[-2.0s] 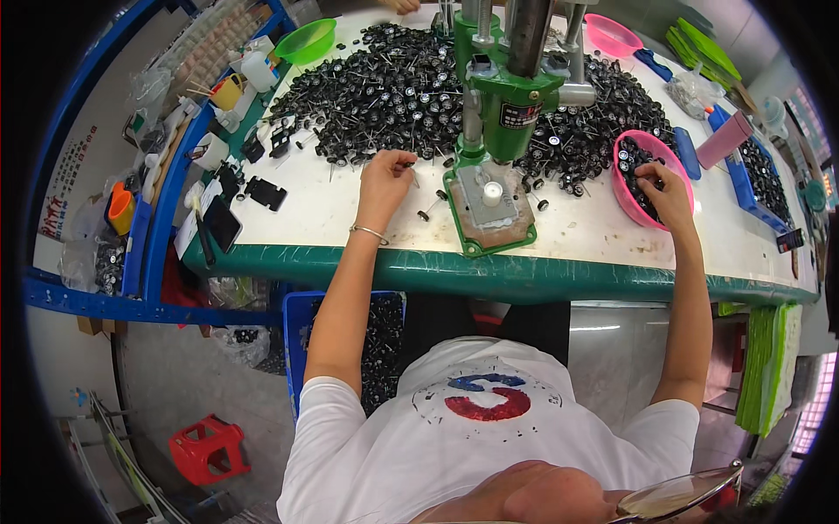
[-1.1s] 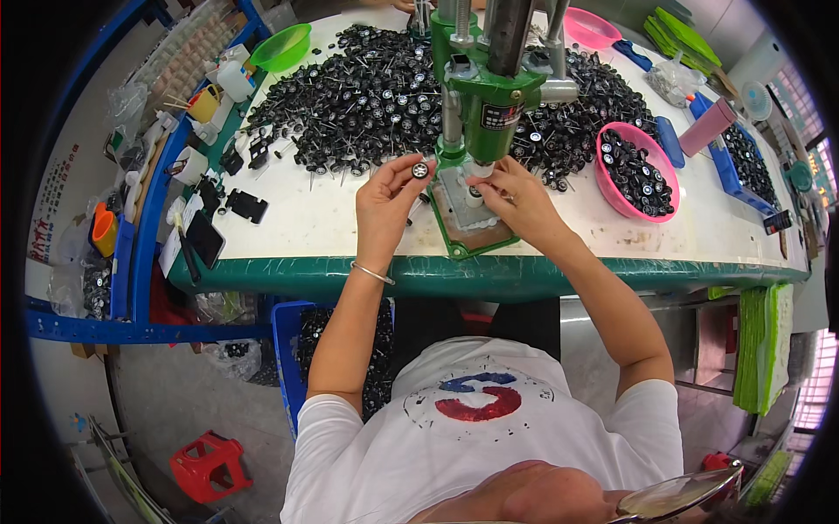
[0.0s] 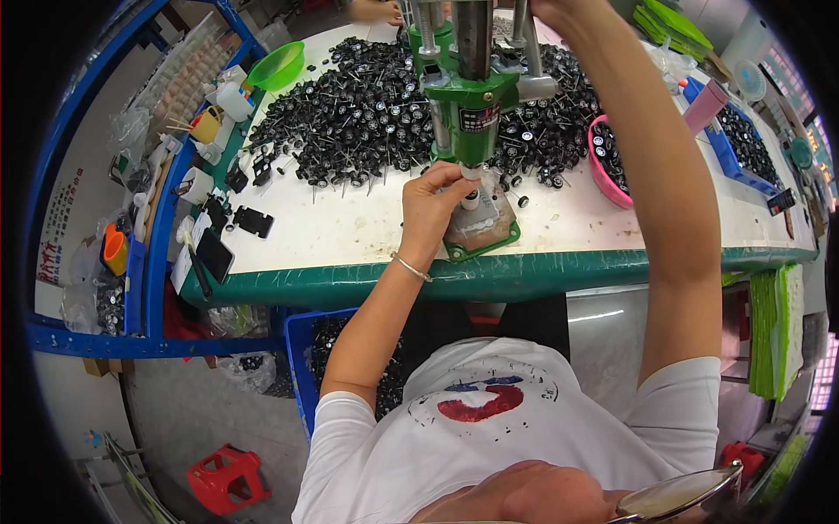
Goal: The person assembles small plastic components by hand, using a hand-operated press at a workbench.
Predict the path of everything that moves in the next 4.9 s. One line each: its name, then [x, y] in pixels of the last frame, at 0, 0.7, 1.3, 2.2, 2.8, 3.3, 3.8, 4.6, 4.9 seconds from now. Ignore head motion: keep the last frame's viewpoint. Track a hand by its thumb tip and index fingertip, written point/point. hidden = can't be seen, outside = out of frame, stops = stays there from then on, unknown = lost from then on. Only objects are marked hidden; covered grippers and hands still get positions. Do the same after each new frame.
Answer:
metal press lever: [527, 26] [608, 42] [526, 30] [524, 34] [524, 34] [524, 34] [526, 32] [603, 37] [524, 33]
black wheel with axle: [469, 183] [467, 191] [418, 181] hidden hidden hidden hidden hidden hidden
black wheel with axle: hidden hidden hidden [384, 167] [419, 176] [467, 181] stops
left hand: [475, 186]/[477, 180] [470, 193]/[469, 187] [415, 188]/[413, 187] [390, 171]/[385, 171] [420, 188]/[417, 184] [468, 190]/[465, 185] stops
right hand: outside [648, 21]/[625, 50] outside [614, 143]/[611, 129] [475, 203]/[466, 192] [509, 157]/[503, 131] outside outside/[626, 45] outside

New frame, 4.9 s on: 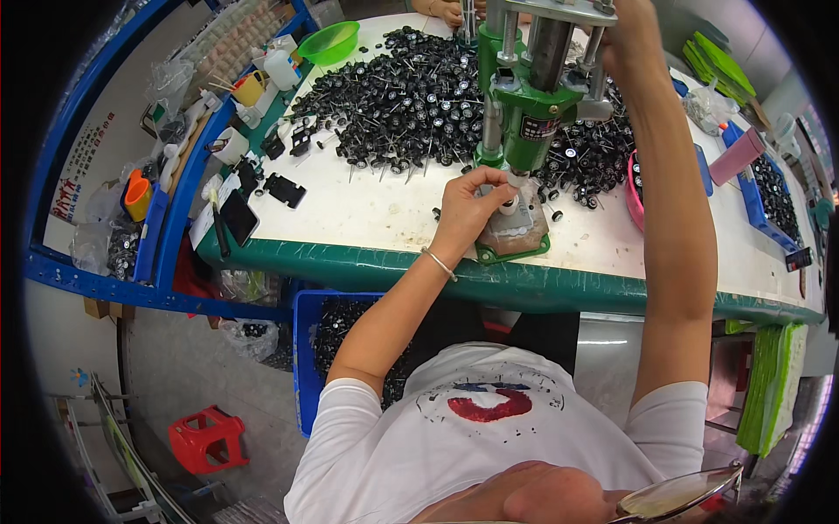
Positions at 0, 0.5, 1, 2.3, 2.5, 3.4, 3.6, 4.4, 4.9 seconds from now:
metal press lever: [603, 55] [601, 56] [601, 56] [601, 56] [601, 56] [651, 68] [675, 81] [597, 53] [599, 58]
black wheel with axle: [510, 190] [458, 188] hidden hidden hidden hidden hidden hidden hidden
small black wheel: [509, 203] [466, 200] hidden hidden hidden hidden hidden hidden hidden
black wheel with axle: hidden hidden hidden [510, 184] [514, 185] [511, 191] [510, 194] [473, 173] hidden
left hand: [513, 190]/[511, 186] [442, 186]/[436, 186] [414, 160]/[409, 162] [505, 191]/[505, 184] [514, 192]/[513, 185] [512, 194]/[512, 188] [509, 195]/[508, 189] [474, 183]/[472, 180] [401, 183]/[400, 181]
right hand: outside [650, 97]/[641, 96] [652, 188]/[656, 179] [524, 199]/[522, 179] [556, 170]/[552, 150] [698, 19]/[688, 57] [707, 58]/[687, 92] outside [656, 192]/[656, 176]

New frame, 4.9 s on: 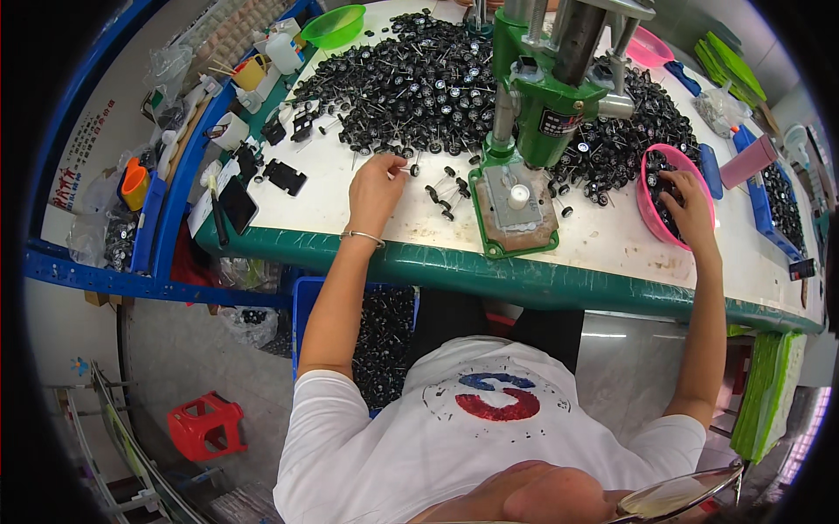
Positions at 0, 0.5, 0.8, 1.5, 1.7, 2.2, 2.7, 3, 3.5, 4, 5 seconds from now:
metal press lever: [623, 52] [623, 52] [623, 52] [623, 52] [623, 52] [623, 52] [628, 50] [644, 66] [667, 81] [635, 60] [614, 51]
black wheel with axle: [412, 170] [416, 163] [439, 161] [507, 168] [506, 169] [519, 180] [519, 182] [521, 182] [518, 184] [520, 184] hidden
small black wheel: hidden hidden [645, 157] [516, 194] [516, 192] [518, 195] [518, 195] [518, 195] [518, 195] [519, 196] hidden
bunch of wheel and axle assemblies: [447, 194] [447, 194] [447, 194] [447, 194] [447, 194] [447, 194] [447, 194] [447, 194] [447, 194] [447, 194] [401, 231]
left hand: [403, 173]/[401, 171] [409, 170]/[406, 167] [438, 166]/[436, 158] [502, 179]/[501, 171] [502, 180]/[501, 173] [522, 186]/[522, 176] [521, 183]/[520, 177] [521, 185]/[519, 179] [516, 188]/[513, 182] [522, 185]/[519, 180] [387, 237]/[391, 231]
right hand: [664, 190]/[665, 174] [654, 182]/[659, 176] [643, 169]/[643, 156] [524, 204]/[525, 191] [521, 199]/[524, 186] [623, 51]/[606, 49] outside outside [755, 61]/[730, 83] outside/[690, 17] [663, 192]/[665, 181]

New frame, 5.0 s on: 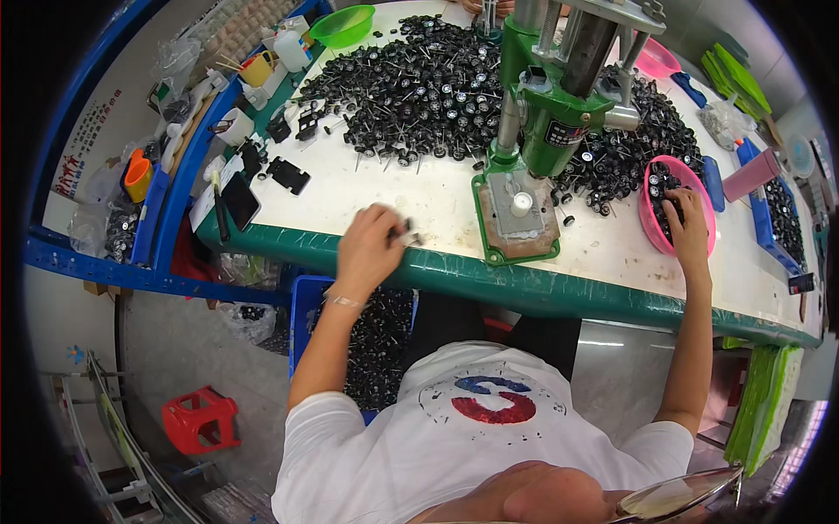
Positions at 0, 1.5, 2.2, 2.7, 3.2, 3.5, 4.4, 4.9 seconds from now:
black wheel with axle: hidden [437, 178] [464, 185] [514, 185] [529, 188] [523, 190] [523, 186] [471, 199]
small black wheel: hidden hidden [532, 197] [524, 201] [524, 201] [524, 201] [521, 201] [452, 217]
left hand: [390, 239]/[395, 232] [440, 185]/[439, 178] [464, 195]/[465, 189] [509, 195]/[508, 185] [530, 192]/[532, 186] [524, 193]/[528, 186] [524, 191]/[525, 183] [465, 195]/[451, 194]
right hand: [667, 205]/[670, 194] [662, 195]/[670, 195] [538, 191]/[530, 185] [564, 162]/[553, 152] outside outside outside [668, 110]/[661, 111]

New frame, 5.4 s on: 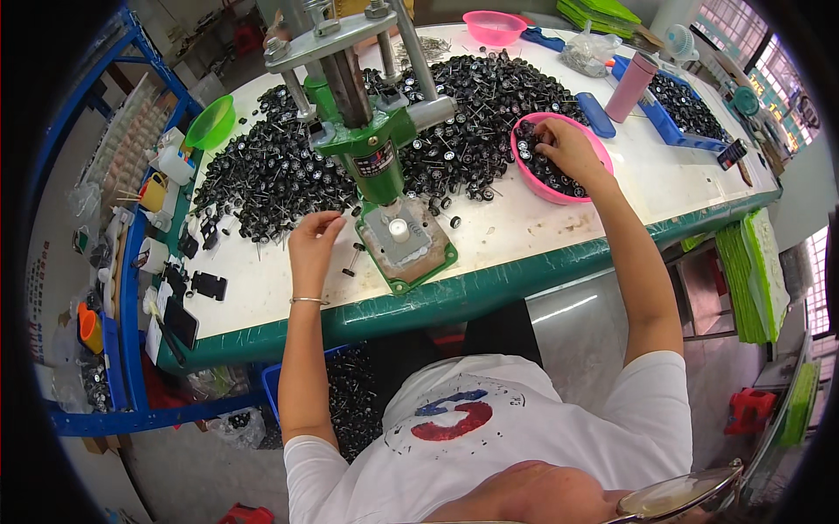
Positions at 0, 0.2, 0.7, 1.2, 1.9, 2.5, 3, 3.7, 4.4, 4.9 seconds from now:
metal press lever: [417, 56] [417, 56] [417, 56] [417, 56] [409, 60] [483, 42] [424, 49] [427, 56] stops
black wheel with axle: hidden [315, 216] [347, 215] [380, 217] [399, 214] [400, 216] [401, 214] hidden hidden hidden
small black wheel: hidden hidden [456, 159] [398, 224] [403, 227] [403, 227] hidden hidden hidden hidden
black wheel with axle: hidden hidden hidden hidden hidden hidden hidden hidden [335, 207] [307, 204]
small black wheel: hidden hidden hidden hidden hidden hidden hidden hidden [500, 143] [398, 221]
left hand: [342, 222]/[338, 218] [319, 222]/[317, 218] [356, 227]/[350, 211] [378, 226]/[376, 213] [403, 217]/[401, 207] [403, 221]/[402, 214] [402, 218]/[400, 209] [349, 223]/[344, 221] [330, 211]/[328, 212] [300, 206]/[304, 211]
right hand: [541, 148]/[540, 136] [547, 145]/[543, 132] [469, 162]/[461, 152] [406, 212]/[398, 208] outside outside/[544, 39] outside [523, 118]/[522, 112] [505, 152]/[499, 142] [403, 217]/[404, 215]

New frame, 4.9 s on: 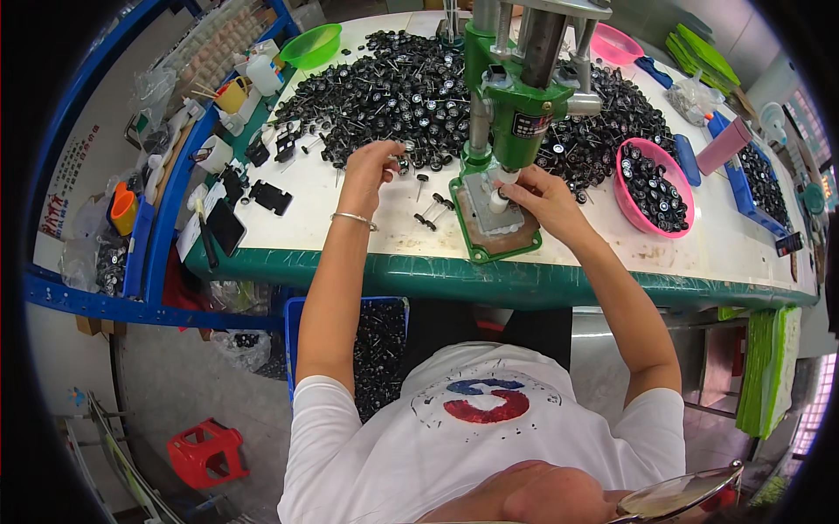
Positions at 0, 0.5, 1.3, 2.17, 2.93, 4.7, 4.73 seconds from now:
metal press lever: [583, 52] [583, 52] [581, 50] [657, 65] [578, 51] stops
black wheel with axle: [406, 147] [464, 161] [499, 185] [499, 191] hidden hidden hidden
left hand: [398, 146]/[401, 152] [461, 172]/[458, 165] [506, 188]/[507, 182] [499, 194]/[499, 187] [408, 195]/[400, 202] [494, 189]/[496, 180] [494, 190]/[497, 181]
right hand: [503, 190]/[500, 189] [532, 171]/[519, 161] outside [720, 64]/[690, 83] [634, 107]/[630, 107] [511, 196]/[506, 178] [514, 193]/[510, 173]

